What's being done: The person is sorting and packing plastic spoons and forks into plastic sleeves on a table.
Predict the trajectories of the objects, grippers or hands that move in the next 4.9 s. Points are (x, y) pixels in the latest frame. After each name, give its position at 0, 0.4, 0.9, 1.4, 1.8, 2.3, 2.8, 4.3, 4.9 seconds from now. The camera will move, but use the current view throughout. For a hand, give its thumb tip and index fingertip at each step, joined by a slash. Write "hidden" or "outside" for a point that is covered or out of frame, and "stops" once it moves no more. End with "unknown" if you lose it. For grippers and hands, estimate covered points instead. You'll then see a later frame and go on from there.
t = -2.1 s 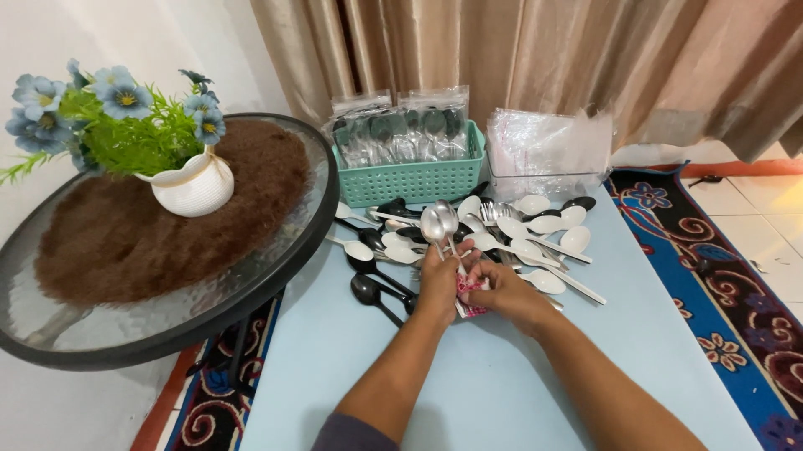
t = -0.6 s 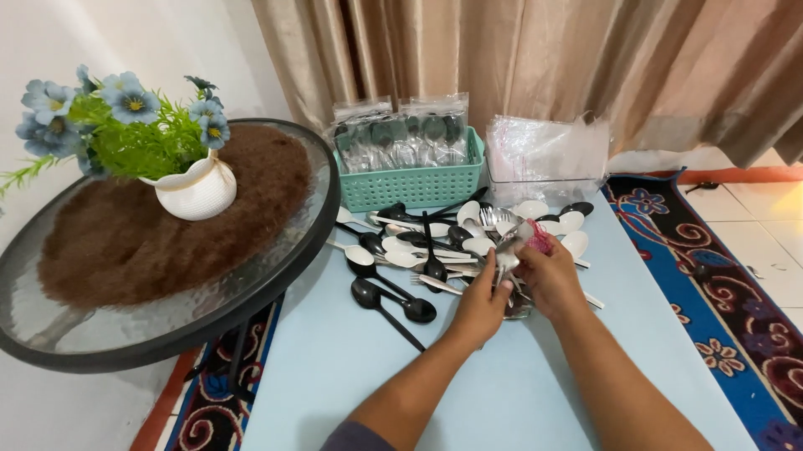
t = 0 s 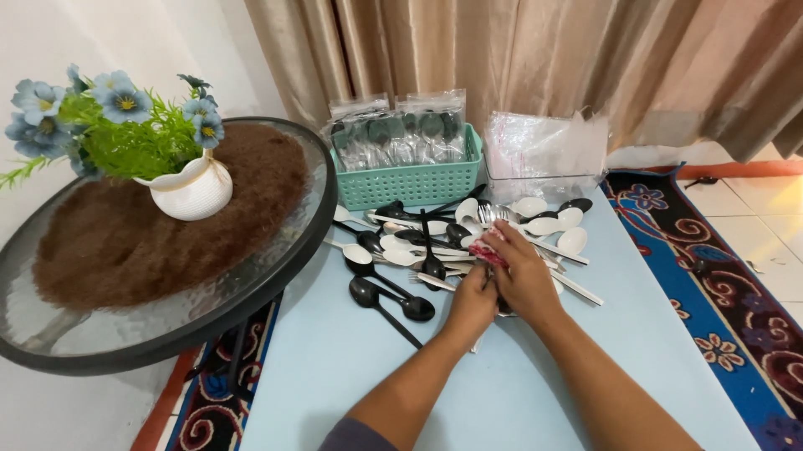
pair of metal spoons: (486, 271) (472, 251) (488, 265) (494, 279) (477, 258) (464, 250) (468, 239) (466, 251) (466, 249)
pink and white cloth: (486, 251) (477, 254) (514, 247) (491, 247) (477, 256) (486, 253) (513, 240) (482, 256) (479, 255)
left hand: (494, 276)/(502, 273) (471, 263)/(476, 261) (502, 279)/(490, 256) (494, 286)/(505, 261) (477, 272)/(485, 255) (474, 255)/(473, 248) (474, 254)/(478, 241) (470, 271)/(479, 261) (468, 270)/(478, 264)
right hand: (495, 260)/(485, 238) (483, 266)/(477, 249) (491, 261)/(499, 245) (495, 257)/(492, 231) (480, 267)/(474, 245) (490, 261)/(483, 244) (508, 244)/(511, 223) (489, 269)/(478, 246) (485, 266)/(479, 251)

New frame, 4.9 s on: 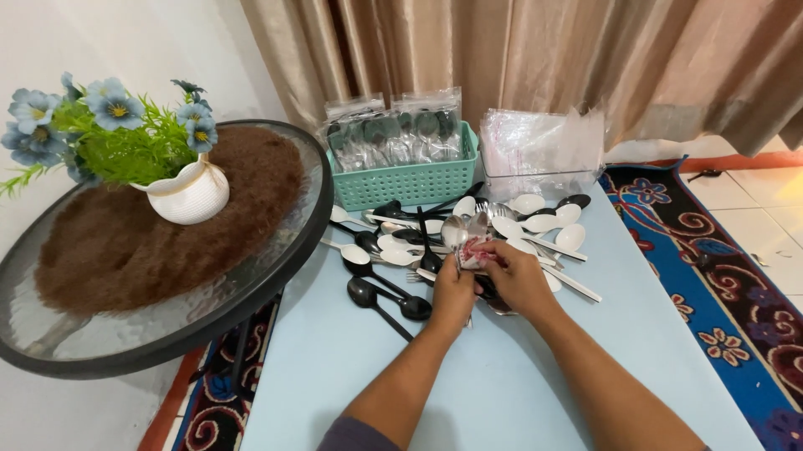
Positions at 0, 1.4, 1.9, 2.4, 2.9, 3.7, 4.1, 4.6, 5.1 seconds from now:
pair of metal spoons: (463, 248) (477, 256) (488, 260) (469, 247) (479, 257) stops
pink and white cloth: (476, 254) (502, 244) (507, 238) (477, 260) (491, 241) (485, 237) (502, 226) (493, 233) (490, 238)
left hand: (465, 270)/(475, 263) (478, 274)/(486, 271) (493, 280)/(501, 276) (475, 272)/(478, 256) (480, 273)/(490, 267) (476, 260)/(494, 269) (486, 271)/(502, 276) (483, 269)/(498, 278) (490, 270)/(502, 266)
right hand: (482, 265)/(476, 250) (489, 254)/(501, 236) (503, 241)/(516, 233) (480, 277)/(482, 260) (494, 254)/(494, 244) (477, 259)/(483, 231) (501, 242)/(499, 230) (495, 251)/(493, 238) (484, 253)/(486, 239)

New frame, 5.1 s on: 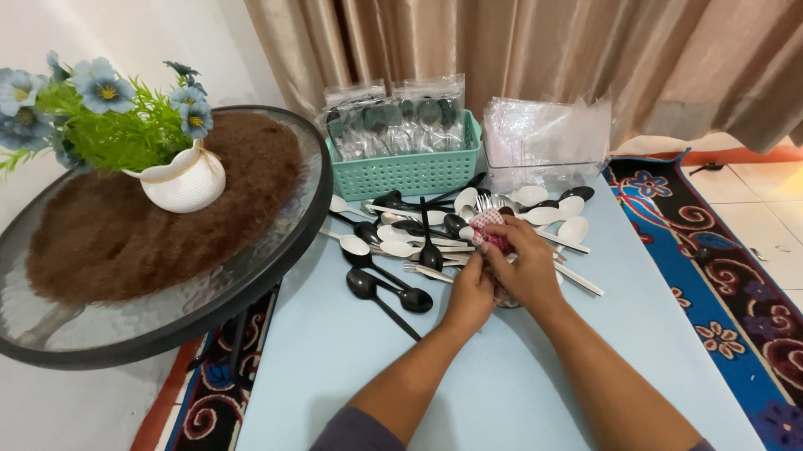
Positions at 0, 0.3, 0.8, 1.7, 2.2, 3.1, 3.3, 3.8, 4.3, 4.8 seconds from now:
pair of metal spoons: (479, 248) (484, 252) (481, 249) (456, 237) (453, 232) (440, 228) (440, 234) (485, 258) (474, 248) (464, 242)
pink and white cloth: (491, 229) (497, 226) (500, 233) (475, 244) (479, 253) (463, 259) (457, 283) (490, 244) (596, 220) (591, 242)
left hand: (490, 262)/(502, 257) (485, 263)/(495, 258) (493, 263)/(505, 263) (466, 241)/(474, 234) (469, 239)/(474, 224) (453, 233)/(443, 227) (450, 244)/(452, 228) (490, 265)/(497, 254) (472, 261)/(474, 248) (469, 252)/(468, 238)
right hand: (484, 244)/(486, 230) (494, 240)/(493, 228) (493, 241)/(501, 225) (473, 251)/(473, 243) (471, 275)/(478, 255) (476, 278)/(470, 260) (452, 287)/(453, 280) (499, 249)/(485, 240) (587, 228)/(599, 221) (469, 275)/(470, 276)

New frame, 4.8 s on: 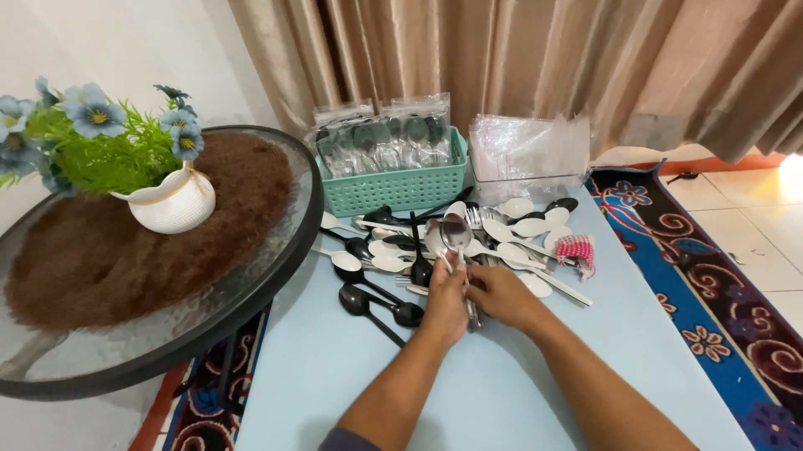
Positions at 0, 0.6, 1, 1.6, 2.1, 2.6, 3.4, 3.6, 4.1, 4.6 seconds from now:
pair of metal spoons: (457, 257) (508, 132) (480, 126) (500, 105) (461, 189) (447, 311) (556, 216) (524, 231) (583, 218) (541, 223)
clear plastic sleeve: hidden hidden hidden (507, 156) (469, 239) (447, 304) (484, 348) (513, 348) (502, 347) (507, 369)
left hand: (462, 267)/(460, 252) (491, 280)/(491, 262) (495, 280)/(501, 269) (491, 280)/(498, 270) (448, 258)/(485, 252) (411, 249)/(440, 237) (472, 290)/(480, 272) (481, 297)/(478, 256) (486, 276)/(487, 275) (492, 290)/(487, 285)
right hand: (463, 289)/(464, 290) (499, 156)/(507, 158) (496, 158)/(495, 153) (503, 124)/(506, 129) (472, 231)/(466, 228) (468, 337)/(469, 342) (541, 221)/(536, 220) (506, 247)/(502, 245) (554, 215)/(549, 216) (519, 239)/(516, 244)

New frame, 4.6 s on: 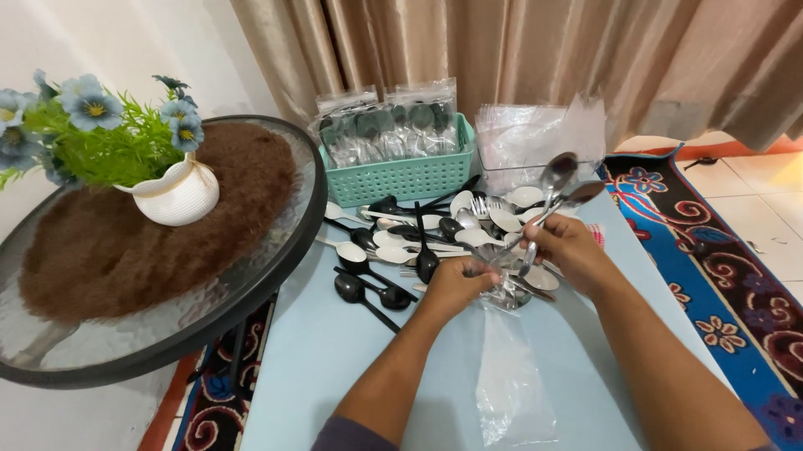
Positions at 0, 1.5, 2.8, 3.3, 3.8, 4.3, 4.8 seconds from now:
pair of metal spoons: (548, 210) (554, 215) (515, 244) (502, 250) (497, 277) (492, 313) (475, 291)
clear plastic sleeve: (512, 357) (498, 356) (496, 355) (496, 353) (492, 352) (487, 358) (484, 340)
left hand: (498, 279)/(492, 273) (505, 297)/(504, 265) (504, 289)/(499, 276) (502, 285)/(496, 272) (500, 284)/(493, 273) (500, 285)/(498, 271) (463, 245)/(464, 232)
right hand: (526, 227)/(522, 232) (570, 202)/(561, 213) (530, 218)/(523, 216) (511, 238)/(508, 238) (515, 237)/(510, 245) (497, 254)/(492, 246) (496, 259)/(493, 246)

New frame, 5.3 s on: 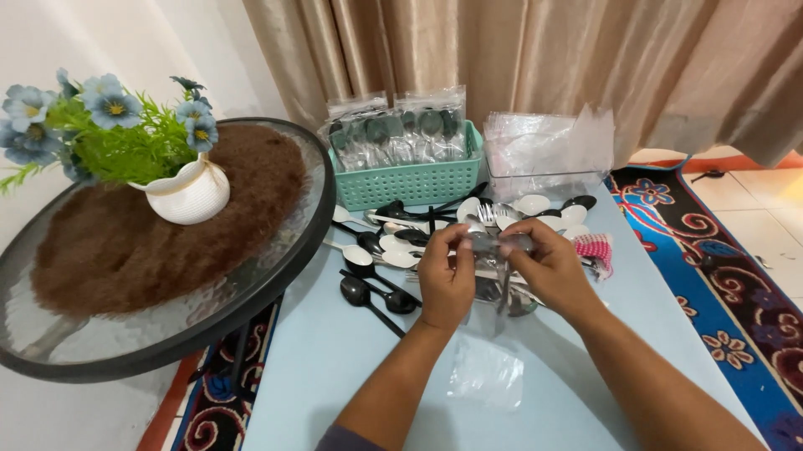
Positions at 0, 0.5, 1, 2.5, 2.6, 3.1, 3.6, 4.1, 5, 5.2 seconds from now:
pair of metal spoons: (489, 273) (484, 282) (486, 291) (486, 283) (484, 282) (488, 287) (488, 286) stops
clear plastic sleeve: (488, 328) (490, 318) (487, 314) (493, 285) (493, 285) (494, 287) (491, 278) stops
left hand: (463, 241)/(467, 229) (457, 230)/(461, 230) (487, 272)/(490, 256) (489, 250)/(487, 247) (489, 249)/(492, 246) (481, 248)/(485, 241) (462, 243)/(449, 249) (455, 250)/(420, 224) (470, 249)/(475, 238) (472, 250)/(470, 246)
right hand: (503, 252)/(502, 237) (501, 239)/(488, 227) (504, 248)/(496, 224) (495, 260)/(494, 244) (504, 256)/(503, 245) (508, 253)/(505, 247) (523, 245)/(534, 255) (526, 243)/(508, 238) (509, 252)/(509, 237) (511, 249)/(513, 239)

